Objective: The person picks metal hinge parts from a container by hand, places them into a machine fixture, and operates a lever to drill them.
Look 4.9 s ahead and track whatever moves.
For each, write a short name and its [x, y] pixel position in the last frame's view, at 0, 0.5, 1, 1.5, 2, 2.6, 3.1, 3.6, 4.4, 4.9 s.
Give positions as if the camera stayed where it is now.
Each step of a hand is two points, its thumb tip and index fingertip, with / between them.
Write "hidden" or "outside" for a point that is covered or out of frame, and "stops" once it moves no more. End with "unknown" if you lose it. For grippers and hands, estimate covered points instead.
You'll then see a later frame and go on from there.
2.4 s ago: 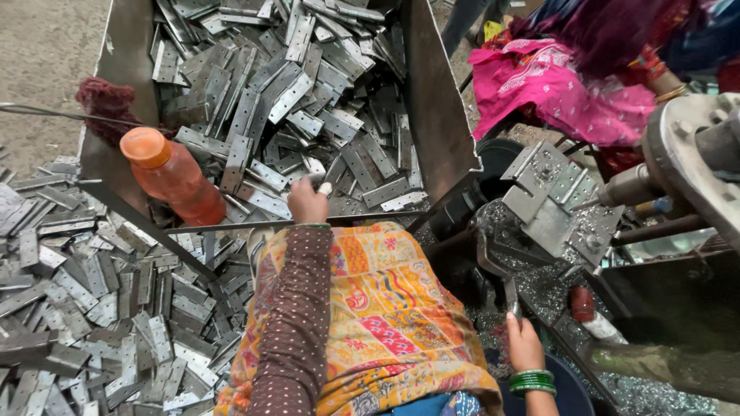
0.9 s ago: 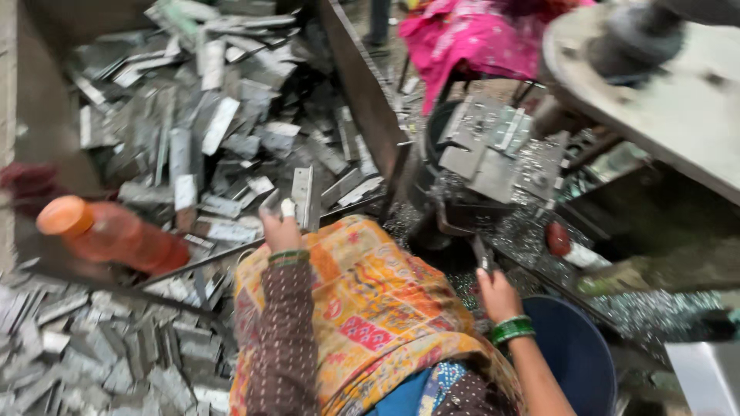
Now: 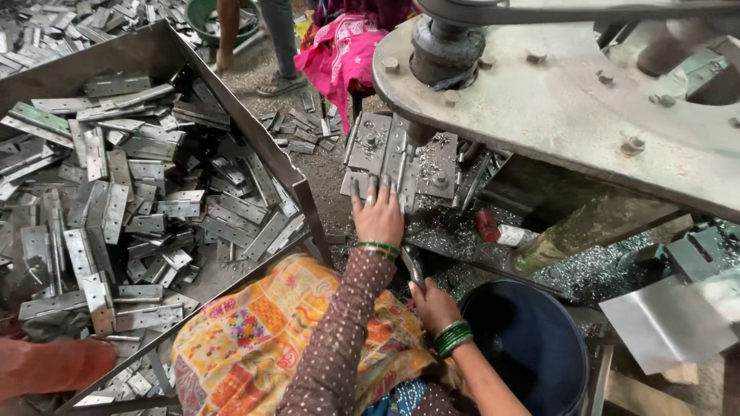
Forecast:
steel hinge: [399, 183] [395, 176] [399, 157] [399, 161] [400, 149] [400, 153] [402, 138] [401, 195] [380, 184] [402, 176]
left hand: [394, 207]/[390, 191] [391, 211]/[387, 196] [395, 194]/[390, 182] [398, 195]/[391, 189] [392, 201]/[390, 188] [392, 195]/[392, 187] [393, 173]/[392, 167] [389, 236]/[393, 212] [379, 205]/[373, 181] [400, 202]/[393, 189]
right hand: [413, 285]/[423, 292] [407, 294]/[417, 293] [409, 291]/[420, 287] [407, 290]/[417, 294] [413, 284]/[422, 290] [411, 295]/[423, 295] [403, 296]/[415, 290] [412, 279]/[423, 285] [410, 284]/[421, 290] [410, 292]/[420, 292]

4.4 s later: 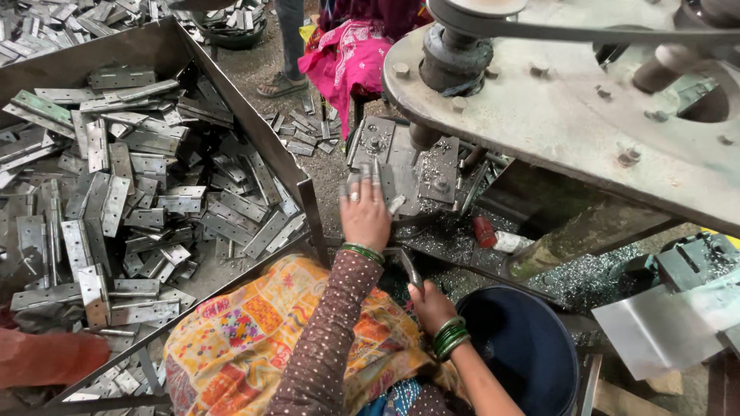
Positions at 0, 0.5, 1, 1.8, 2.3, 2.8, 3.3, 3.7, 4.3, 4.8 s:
steel hinge: [382, 185] [403, 178] [404, 168] [406, 149] [401, 151] [411, 147] [401, 142] stops
steel hinge: [265, 236] [265, 236] [265, 236] [265, 236] [265, 236] [265, 236] [265, 236] [260, 231] [256, 232] [293, 179]
left hand: [381, 206]/[376, 182] [403, 204]/[396, 190] [398, 201]/[396, 189] [401, 190]/[397, 188] [393, 189]/[392, 182] [399, 198]/[395, 197] [255, 249]/[230, 236] [253, 250]/[248, 242] [243, 246]/[239, 232] [267, 206]/[250, 198]
right hand: [410, 286]/[420, 292] [408, 294]/[418, 294] [417, 293]/[422, 304] [408, 287]/[417, 291] [414, 289]/[419, 299] [408, 301]/[417, 301] [422, 288]/[434, 292] [418, 286]/[430, 294] [423, 289]/[436, 299] [411, 285]/[421, 295]

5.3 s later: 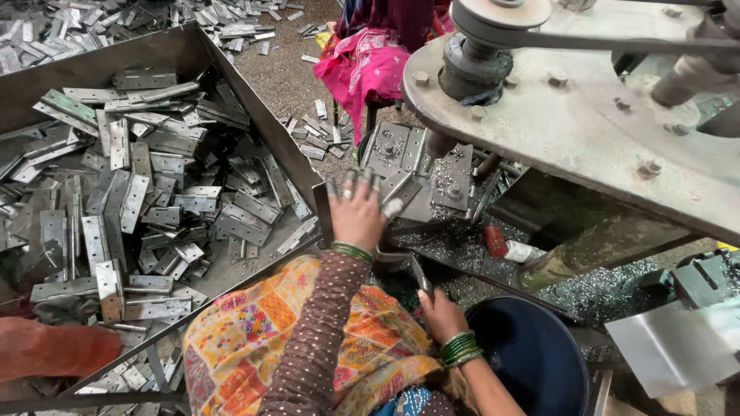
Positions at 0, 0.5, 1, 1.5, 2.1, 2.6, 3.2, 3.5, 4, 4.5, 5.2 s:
bent metal lever handle: [420, 274] [419, 273] [416, 279] [412, 285] [410, 291] [415, 286] [420, 279] [414, 285] [422, 279] [422, 275] [418, 283]
steel hinge: [394, 193] [413, 190] [405, 190] [407, 177] [409, 179] [414, 162] [417, 157] [418, 152] [413, 211] [417, 195] [411, 192]
left hand: [380, 212]/[372, 196] [411, 215]/[404, 199] [405, 227]/[400, 213] [404, 208]/[399, 201] [404, 216]/[398, 207] [413, 202]/[409, 201] [413, 193]/[408, 197] [410, 183]/[408, 186] [403, 245]/[404, 223] [424, 189]/[418, 177] [409, 210]/[405, 198]
right hand: [421, 292]/[433, 299] [422, 295]/[432, 300] [421, 298]/[430, 298] [412, 304]/[423, 306] [408, 317]/[419, 312] [417, 308]/[427, 311] [424, 302]/[432, 308] [413, 312]/[424, 306] [422, 296]/[429, 304] [422, 293]/[430, 300] [418, 301]/[428, 308]

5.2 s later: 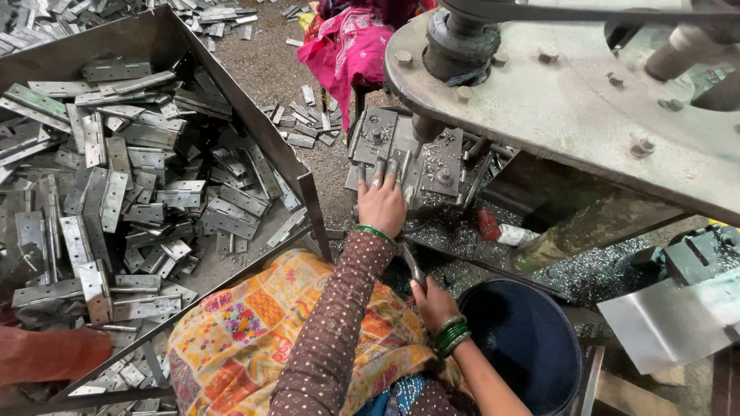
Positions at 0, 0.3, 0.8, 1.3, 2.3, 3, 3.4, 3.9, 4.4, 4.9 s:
bent metal lever handle: [413, 265] [405, 269] [404, 266] [416, 262] [410, 265] [411, 270] [425, 260] [432, 264] [420, 261] [413, 259]
steel hinge: [402, 173] [398, 164] [397, 165] [405, 161] [408, 138] stops
steel hinge: [229, 223] [229, 223] [229, 223] [229, 223] [229, 223] [229, 223] [229, 223] [230, 210] [253, 242] [397, 184]
left hand: [399, 192]/[395, 179] [398, 196]/[391, 186] [392, 197]/[389, 186] [403, 195]/[399, 185] [402, 183]/[400, 180] [405, 175]/[404, 176] [284, 220]/[263, 210] [255, 231]/[234, 198] [243, 235]/[247, 221] [403, 216]/[408, 202]
right hand: [413, 283]/[423, 289] [405, 287]/[415, 288] [402, 286]/[413, 287] [419, 283]/[428, 293] [408, 287]/[419, 287] [408, 292]/[419, 291] [429, 281]/[441, 287] [434, 283]/[453, 279] [422, 279]/[436, 283] [415, 277]/[426, 284]

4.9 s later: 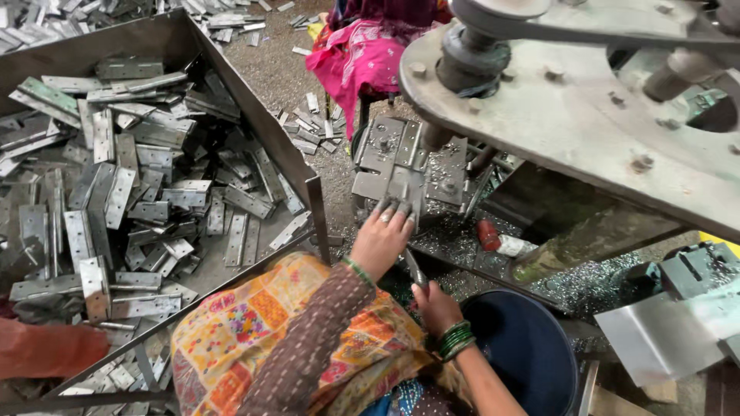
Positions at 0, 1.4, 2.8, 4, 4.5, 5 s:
steel hinge: [404, 193] [407, 161] [410, 148] [411, 200] [404, 179] [405, 179]
left hand: [408, 225]/[413, 211] [399, 203]/[395, 189] [404, 194]/[402, 191] [405, 220]/[403, 212] [403, 191]/[403, 176] [405, 202]/[397, 191]

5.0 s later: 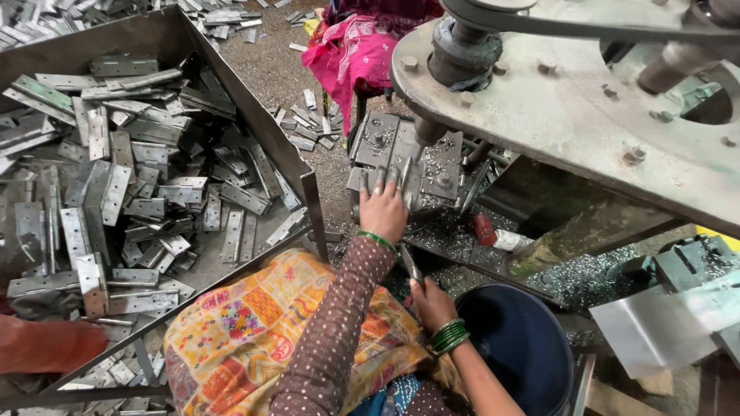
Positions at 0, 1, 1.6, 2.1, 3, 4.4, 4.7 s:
bent metal lever handle: [410, 263] [405, 271] [406, 281] [411, 273] [423, 280] [412, 275] [412, 272]
steel hinge: [404, 179] [408, 161] [412, 155] [411, 146] stops
steel hinge: hidden hidden hidden hidden [251, 201] [400, 201] [405, 190]
left hand: [403, 202]/[395, 190] [400, 197]/[395, 186] [405, 198]/[401, 193] [403, 181]/[400, 182] [257, 202]/[258, 185] [395, 227]/[388, 205] [400, 212]/[394, 204]
right hand: [414, 283]/[422, 293] [405, 295]/[417, 289] [405, 298]/[417, 292] [410, 294]/[419, 299] [424, 299]/[436, 302] [410, 294]/[420, 299] [412, 293]/[421, 299]

